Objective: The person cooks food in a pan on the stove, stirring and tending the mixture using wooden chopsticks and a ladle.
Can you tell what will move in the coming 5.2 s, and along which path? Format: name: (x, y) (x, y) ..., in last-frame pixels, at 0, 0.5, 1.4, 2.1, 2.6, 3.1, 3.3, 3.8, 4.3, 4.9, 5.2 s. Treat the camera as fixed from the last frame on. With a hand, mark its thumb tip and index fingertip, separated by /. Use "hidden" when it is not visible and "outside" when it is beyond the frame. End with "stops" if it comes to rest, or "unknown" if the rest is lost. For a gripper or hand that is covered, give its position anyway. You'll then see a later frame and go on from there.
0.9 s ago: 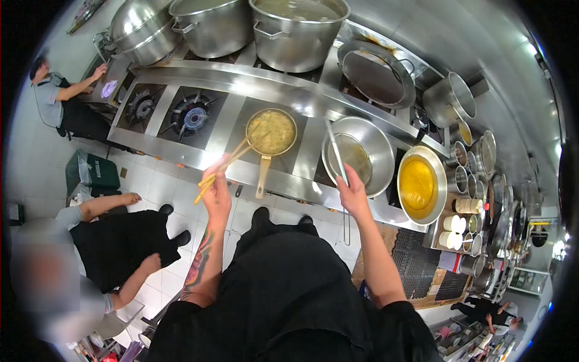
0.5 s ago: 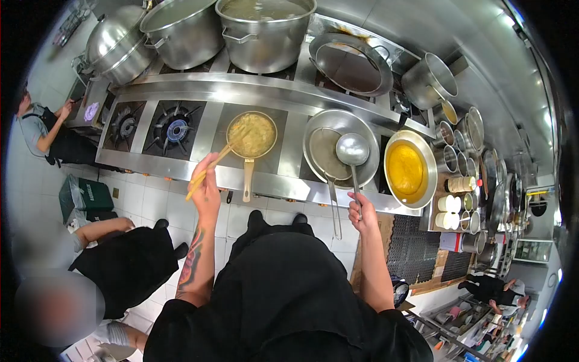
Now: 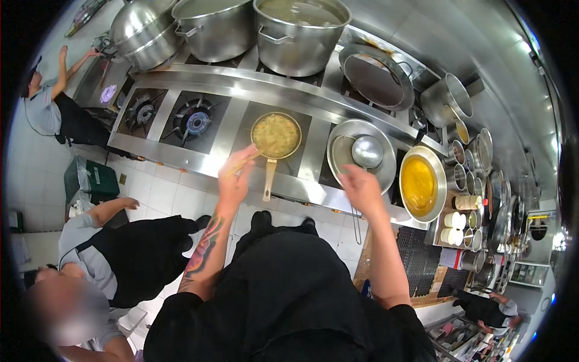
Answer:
wooden chopstick: (242, 164) (253, 164) (228, 165) (225, 167) (230, 158) (224, 164) (249, 172) (262, 178) (281, 148) (298, 168) (334, 176)
wooden chopstick: (244, 167) (289, 166) (319, 173) (319, 172) (314, 167) (310, 169) (282, 170) (279, 150) (284, 151) (308, 167) (336, 179)
left hand: (248, 158)/(250, 145) (260, 162)/(260, 150) (236, 158)/(237, 156) (236, 159)/(238, 155) (238, 153)/(239, 150) (236, 154)/(238, 146) (253, 160)/(260, 148) (263, 170)/(272, 157) (256, 178)/(253, 175) (292, 215)/(294, 209) (319, 191)/(313, 193)
right hand: (339, 175)/(343, 165) (280, 157)/(281, 152) (309, 165)/(307, 165) (307, 165)/(306, 162) (297, 155)/(293, 154) (292, 153)/(292, 149) (279, 160)/(280, 150) (276, 162)/(279, 151) (272, 178)/(274, 181) (294, 200)/(287, 201) (327, 183)/(311, 182)

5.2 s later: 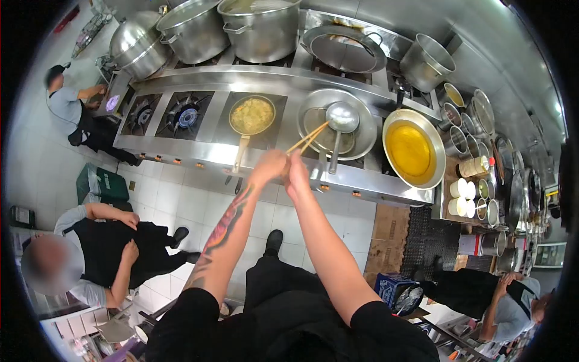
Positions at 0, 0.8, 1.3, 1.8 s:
left hand: (286, 153)/(283, 159) (409, 253)/(403, 245) (492, 285)/(492, 289) (493, 286)/(491, 285)
right hand: (296, 148)/(284, 150) (445, 287)/(446, 288) (450, 296)/(446, 296) (457, 316)/(454, 316)

